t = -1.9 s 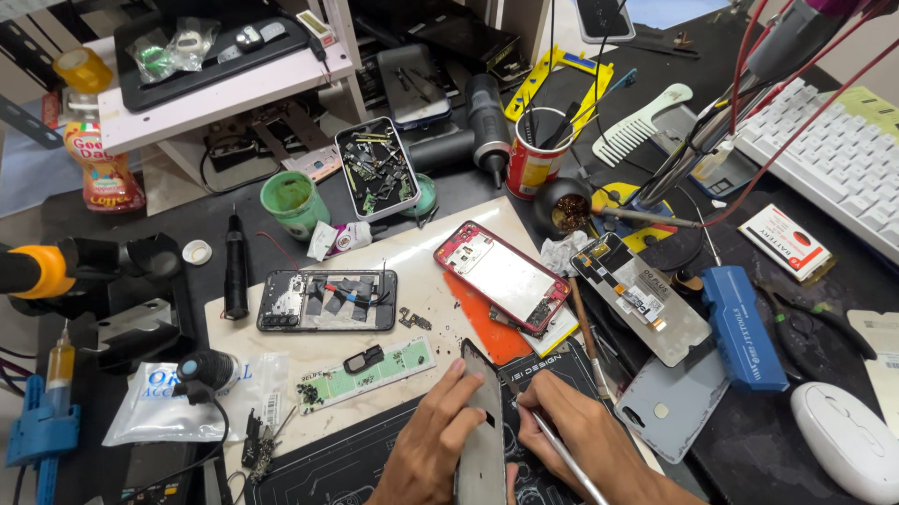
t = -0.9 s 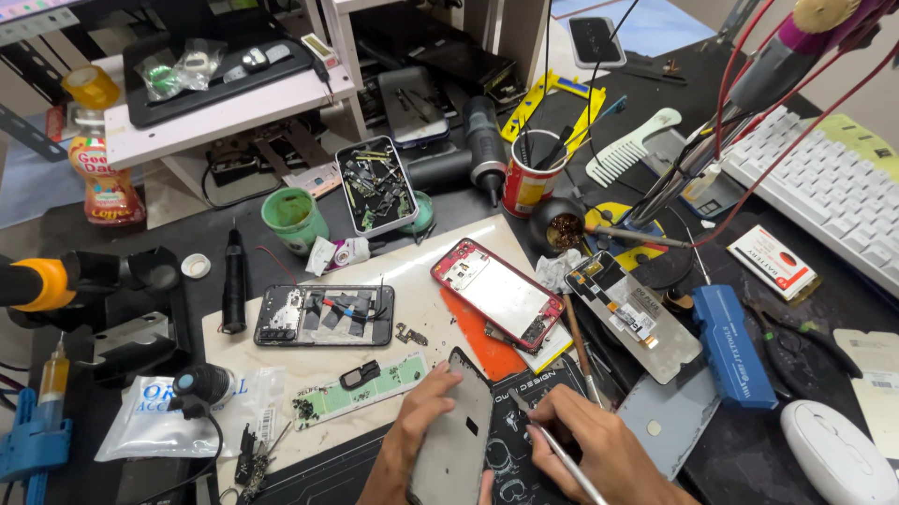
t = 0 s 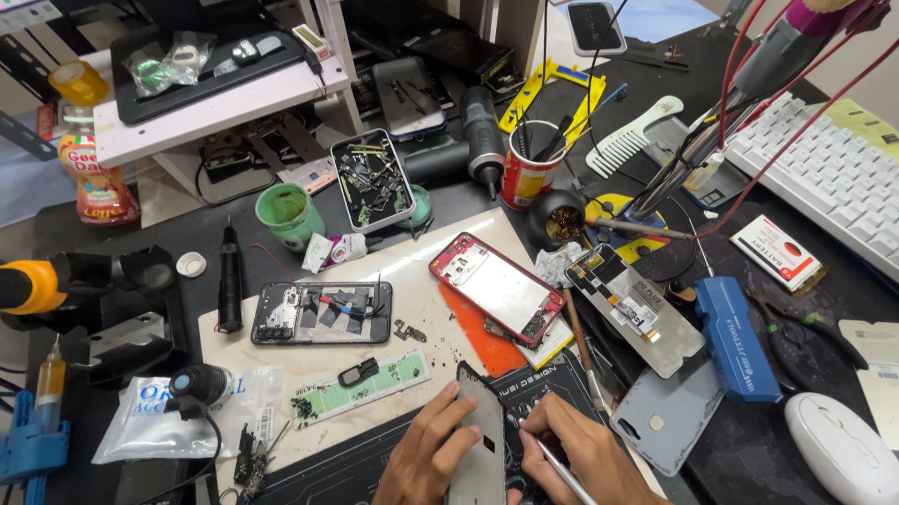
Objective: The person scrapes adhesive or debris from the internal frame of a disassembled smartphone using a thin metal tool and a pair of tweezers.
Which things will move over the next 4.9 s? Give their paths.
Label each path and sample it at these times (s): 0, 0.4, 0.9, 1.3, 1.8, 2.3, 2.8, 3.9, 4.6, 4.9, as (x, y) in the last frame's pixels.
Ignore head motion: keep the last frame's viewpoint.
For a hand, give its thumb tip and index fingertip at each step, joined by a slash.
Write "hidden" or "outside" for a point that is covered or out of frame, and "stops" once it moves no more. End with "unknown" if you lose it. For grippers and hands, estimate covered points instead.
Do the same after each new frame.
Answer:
gray smartphone inner frame: (479, 438) (455, 438) (433, 430) (434, 436) (436, 435) stops
left hand: (515, 485)/(471, 432) (493, 471)/(447, 408) (468, 459)/(431, 379) (465, 446)/(432, 387) (462, 461)/(434, 393) (458, 448)/(437, 399) (465, 455)/(437, 395) stops
right hand: (525, 443)/(537, 435) (525, 445)/(534, 429) (523, 447)/(525, 430) (524, 451)/(532, 433) (533, 465)/(541, 449) (527, 456)/(536, 438) (520, 445)/(532, 430) (536, 448)/(541, 431) stops

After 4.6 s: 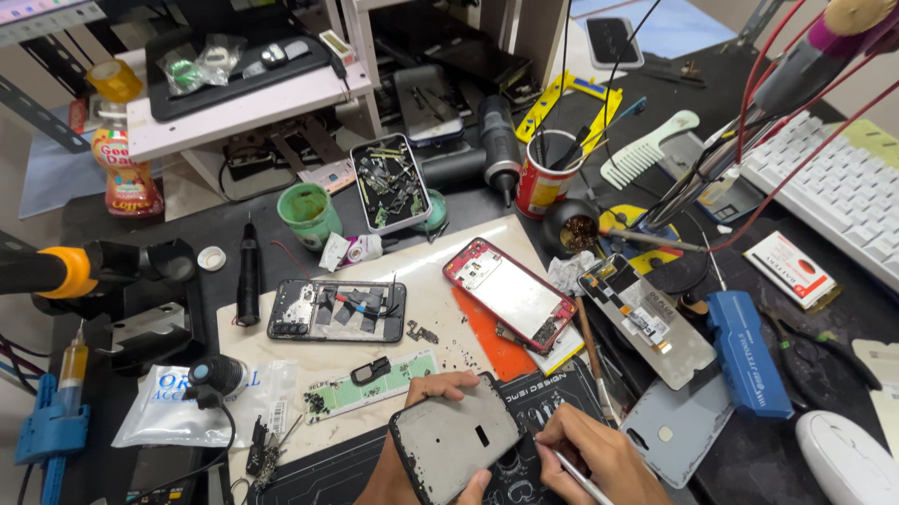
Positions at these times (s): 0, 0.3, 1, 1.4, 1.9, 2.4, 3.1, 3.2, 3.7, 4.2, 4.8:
gray smartphone inner frame: (454, 439) (456, 437) (458, 443) (454, 443) (456, 441) (455, 441) (456, 444) (462, 450) (474, 457) (391, 393) (378, 397)
thin silver metal scraper: (579, 477) (585, 478) (580, 476) (576, 477) (580, 474) (579, 470) (574, 457) (583, 464) (609, 485) (553, 480) (507, 476)
left hand: (479, 462)/(456, 401) (475, 460)/(455, 398) (478, 462)/(462, 397) (480, 470)/(456, 400) (482, 471)/(455, 396) (480, 472)/(456, 398) (479, 473)/(455, 407) (489, 479)/(466, 413) (507, 493)/(477, 416) (434, 409)/(375, 358) (424, 407)/(360, 361)
right hand: (539, 453)/(550, 443) (544, 452)/(552, 442) (540, 451)/(546, 435) (531, 443)/(541, 428) (527, 434)/(536, 416) (522, 430)/(533, 413) (522, 425)/(530, 409) (529, 430)/(534, 414) (566, 451)/(576, 438) (503, 502)/(545, 459) (462, 504)/(507, 459)

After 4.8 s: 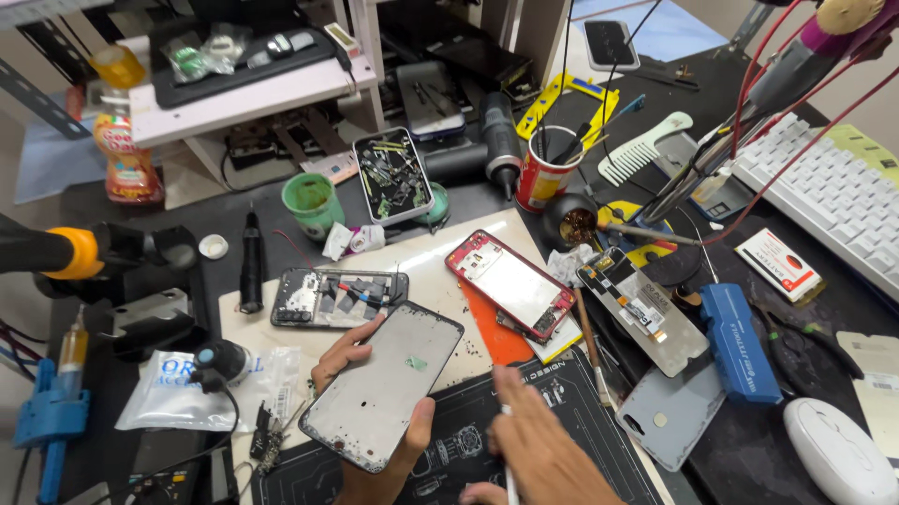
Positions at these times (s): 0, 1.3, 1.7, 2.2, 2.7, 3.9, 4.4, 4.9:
thin silver metal scraper: (508, 463) (551, 461) (553, 449) (530, 441) (527, 442) (549, 441) (551, 443) (559, 449)
right hand: (466, 491)/(508, 447) (535, 496)/(551, 457) (528, 482)/(548, 443) (510, 486)/(530, 438) (499, 480)/(519, 432) (508, 464)/(536, 426) (504, 463)/(538, 428) (527, 485)/(556, 454)

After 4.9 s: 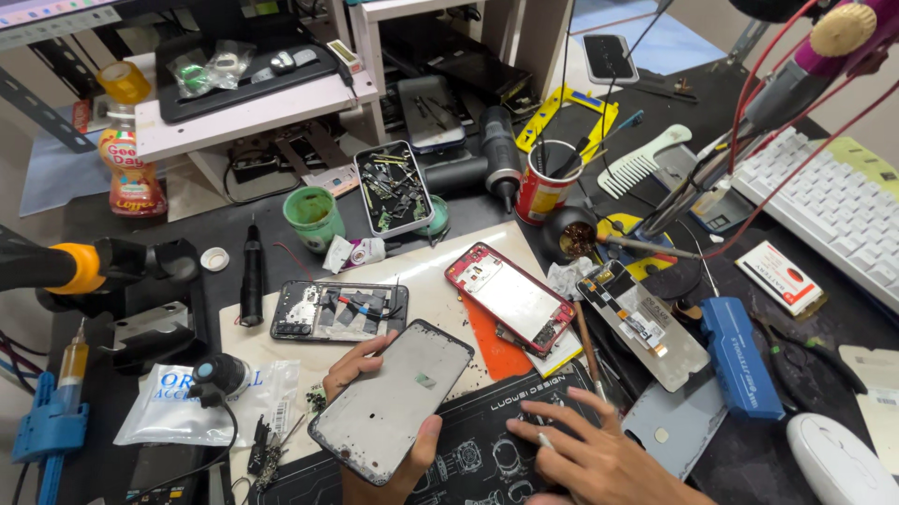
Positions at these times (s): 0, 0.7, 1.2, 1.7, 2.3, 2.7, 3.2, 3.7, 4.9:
gray smartphone inner frame: (392, 401) (479, 441) (465, 423) (462, 374) (491, 337) (489, 348) (486, 348) (497, 356) (474, 352)
thin silver metal scraper: (559, 463) (612, 480) (648, 461) (633, 362) (620, 374) stops
small brush with brown wooden handle: (590, 356) (590, 356) (590, 356) (590, 356) (601, 355) (614, 374) (636, 354) (577, 291) (562, 414)
left hand: (435, 414)/(376, 359) (501, 478)/(470, 394) (478, 447)/(438, 372) (468, 378)/(445, 304) (450, 299)/(516, 290) (453, 315)/(513, 304) (448, 320)/(508, 301) (461, 328)/(527, 343) (442, 334)/(493, 307)
right hand: (527, 499)/(556, 468) (553, 465)/(570, 439) (596, 405)/(603, 387) (610, 401)/(613, 361) (617, 384)/(632, 377) (626, 391)/(643, 390) (602, 372)/(602, 357) (546, 303)/(542, 286) (543, 410)/(537, 398)

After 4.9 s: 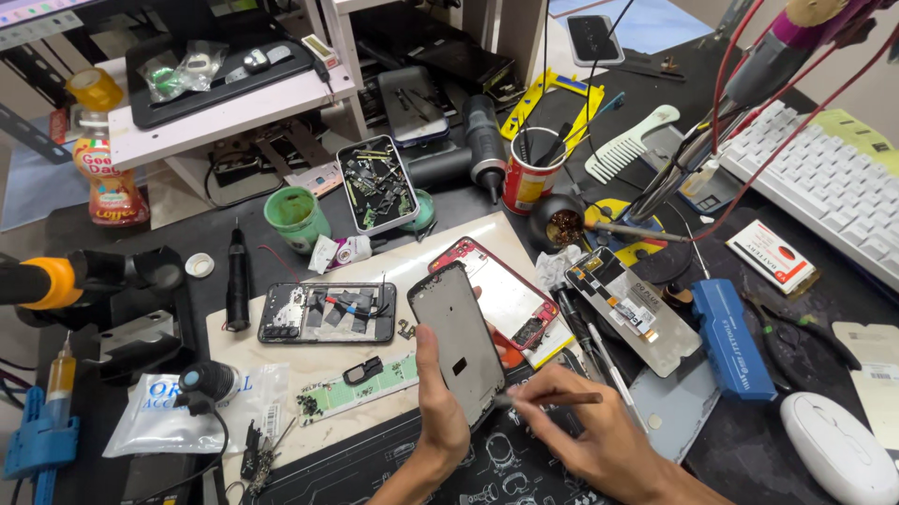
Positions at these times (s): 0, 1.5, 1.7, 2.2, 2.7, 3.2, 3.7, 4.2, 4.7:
gray smartphone inner frame: (457, 344) (448, 342) (446, 348) (452, 344) (454, 348) (451, 350) (494, 372) (513, 362) (506, 375)
small brush with brown wooden handle: (551, 400) (537, 428) (553, 394) (539, 424) (543, 408) (551, 371) (576, 349) (591, 367) (595, 350)
left hand: (421, 328)/(474, 296) (413, 339)/(466, 297) (407, 342)/(461, 301) (411, 338)/(464, 298) (414, 342)/(468, 302) (410, 339)/(467, 306) (457, 351)/(516, 332) (472, 340)/(531, 334) (486, 345)/(532, 348)
right hand: (530, 397)/(524, 386) (513, 435)/(509, 420) (519, 415)/(513, 398) (514, 438)/(505, 423) (514, 430)/(508, 419) (528, 390)/(525, 376) (546, 361)/(546, 345) (558, 371)/(548, 356) (564, 365)/(556, 348)

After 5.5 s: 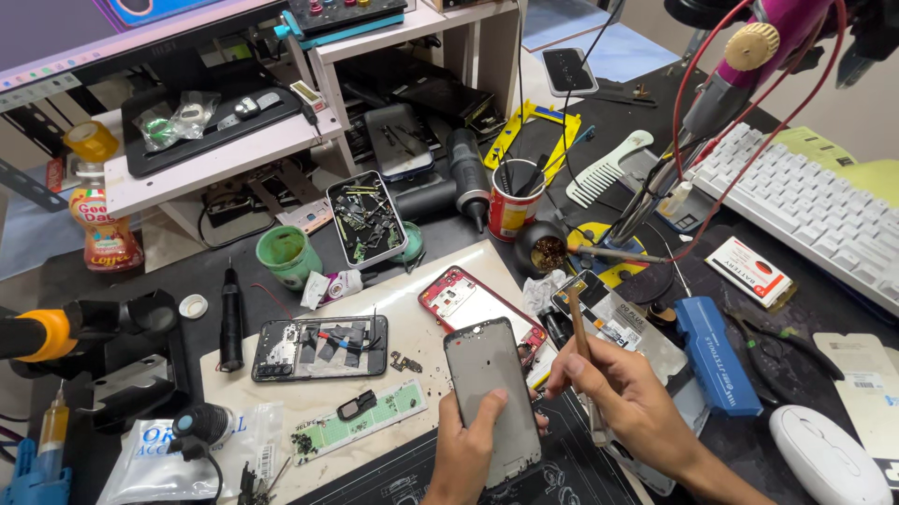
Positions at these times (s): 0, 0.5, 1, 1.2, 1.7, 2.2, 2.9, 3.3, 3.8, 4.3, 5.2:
gray smartphone inner frame: (492, 397) (491, 397) (487, 404) (486, 393) (481, 389) (469, 387) (472, 380) (478, 386) (478, 390) (479, 396) (481, 409)
small brush with brown wooden handle: (583, 351) (614, 366) (609, 358) (611, 344) (636, 308) (563, 351) stops
left hand: (501, 388)/(515, 383) (493, 400)/(497, 371) (487, 406)/(511, 373) (488, 395)/(505, 366) (482, 402)/(496, 345) (477, 383)/(481, 348) (461, 389)/(490, 353) (450, 372)/(482, 358) (448, 357)/(483, 345) (445, 348)/(475, 344) (435, 395)/(494, 369)
right hand: (572, 362)/(557, 384) (642, 360)/(639, 426) (630, 345)/(635, 406) (630, 333)/(632, 392) (646, 298)/(621, 327) (556, 372)/(556, 323) (536, 413)/(531, 381) (512, 399)/(487, 372) (487, 388)/(484, 359) (492, 378)/(484, 357) (522, 420)/(504, 411)

